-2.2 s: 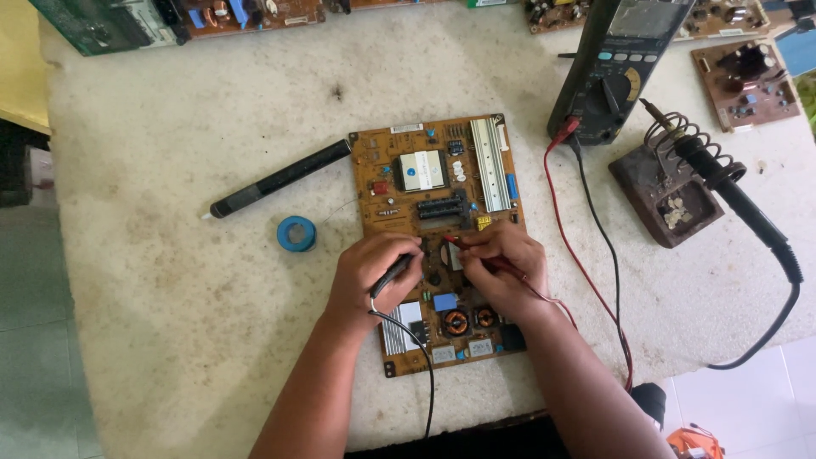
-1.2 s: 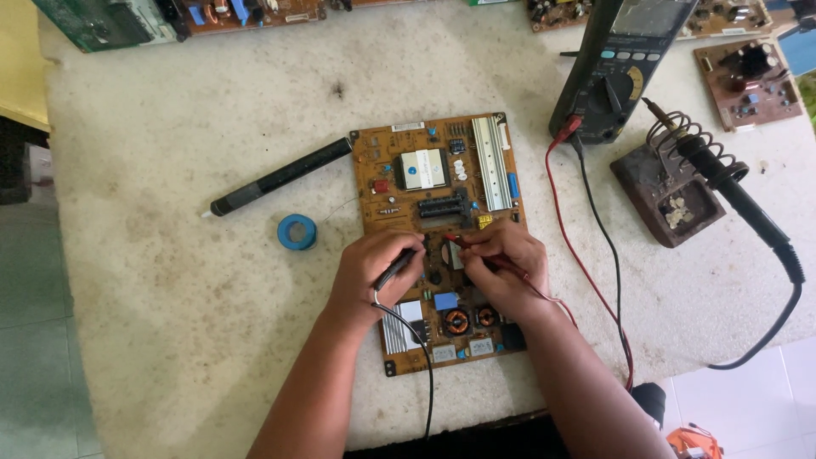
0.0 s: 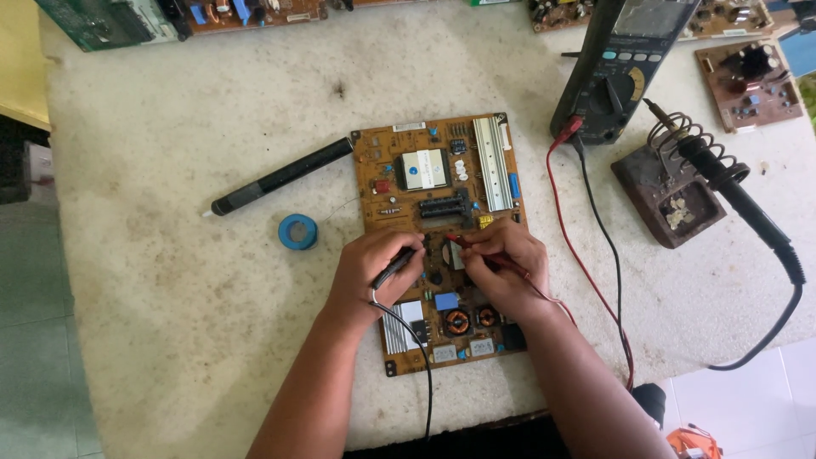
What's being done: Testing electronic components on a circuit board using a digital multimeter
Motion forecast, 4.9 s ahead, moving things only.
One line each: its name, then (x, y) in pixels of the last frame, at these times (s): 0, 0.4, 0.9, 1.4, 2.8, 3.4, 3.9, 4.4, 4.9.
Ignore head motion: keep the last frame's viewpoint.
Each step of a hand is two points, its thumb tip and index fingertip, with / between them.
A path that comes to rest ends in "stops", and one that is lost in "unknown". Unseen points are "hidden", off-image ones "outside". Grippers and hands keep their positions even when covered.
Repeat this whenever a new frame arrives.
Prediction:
black multimeter probe: (393, 268) (393, 267) (393, 270) (395, 271) (408, 272) stops
red multimeter probe: (483, 254) (484, 254) (485, 254) (484, 254) (499, 251) stops
left hand: (426, 251)/(422, 248) (426, 252)/(422, 249) (426, 253)/(424, 250) (425, 254)/(425, 250) (436, 252)/(442, 247) (439, 257)/(445, 251) stops
right hand: (465, 249)/(473, 255) (465, 249)/(473, 253) (465, 249)/(475, 254) (464, 249)/(474, 255) (483, 245)/(488, 251) stops

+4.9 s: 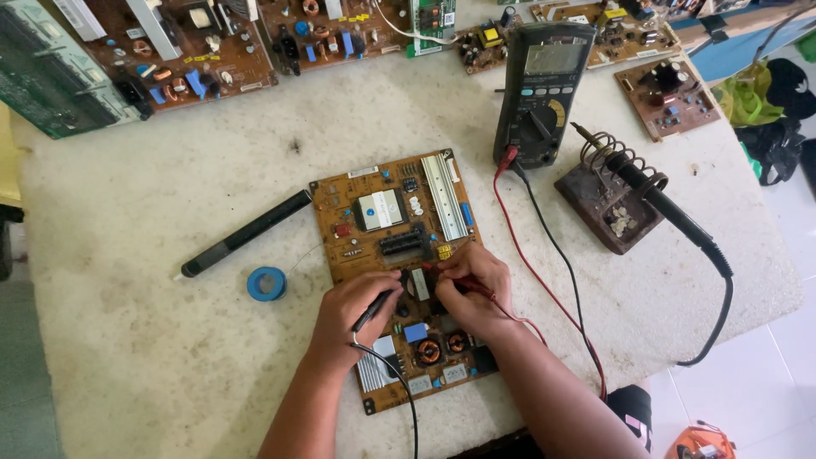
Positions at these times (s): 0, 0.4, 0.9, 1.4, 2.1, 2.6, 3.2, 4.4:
red multimeter probe: (460, 280) (461, 281) (460, 279) (472, 270) stops
right hand: (441, 273)/(447, 278) (442, 273)/(448, 278) (443, 273)/(447, 277) (458, 265)/(464, 269) (455, 265)/(462, 269) (455, 264)/(463, 269) (456, 265)/(461, 270) (461, 263)/(466, 266)

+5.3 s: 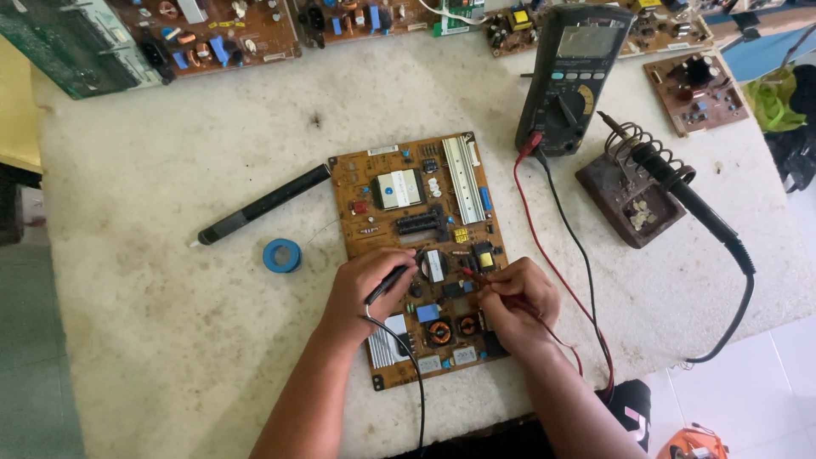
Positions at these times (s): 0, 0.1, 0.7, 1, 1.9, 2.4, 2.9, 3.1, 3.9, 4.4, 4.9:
black multimeter probe: (385, 284) (386, 285) (386, 284) (385, 284) (368, 290) stops
left hand: (416, 269)/(418, 261) (416, 268)/(419, 260) (415, 267)/(418, 260) (415, 268)/(416, 262) (403, 286)/(399, 288) (404, 283)/(398, 286) (406, 283)/(400, 285) (406, 282)/(400, 284) (405, 283)/(399, 284) (407, 282)/(401, 285) (398, 273)/(396, 277)

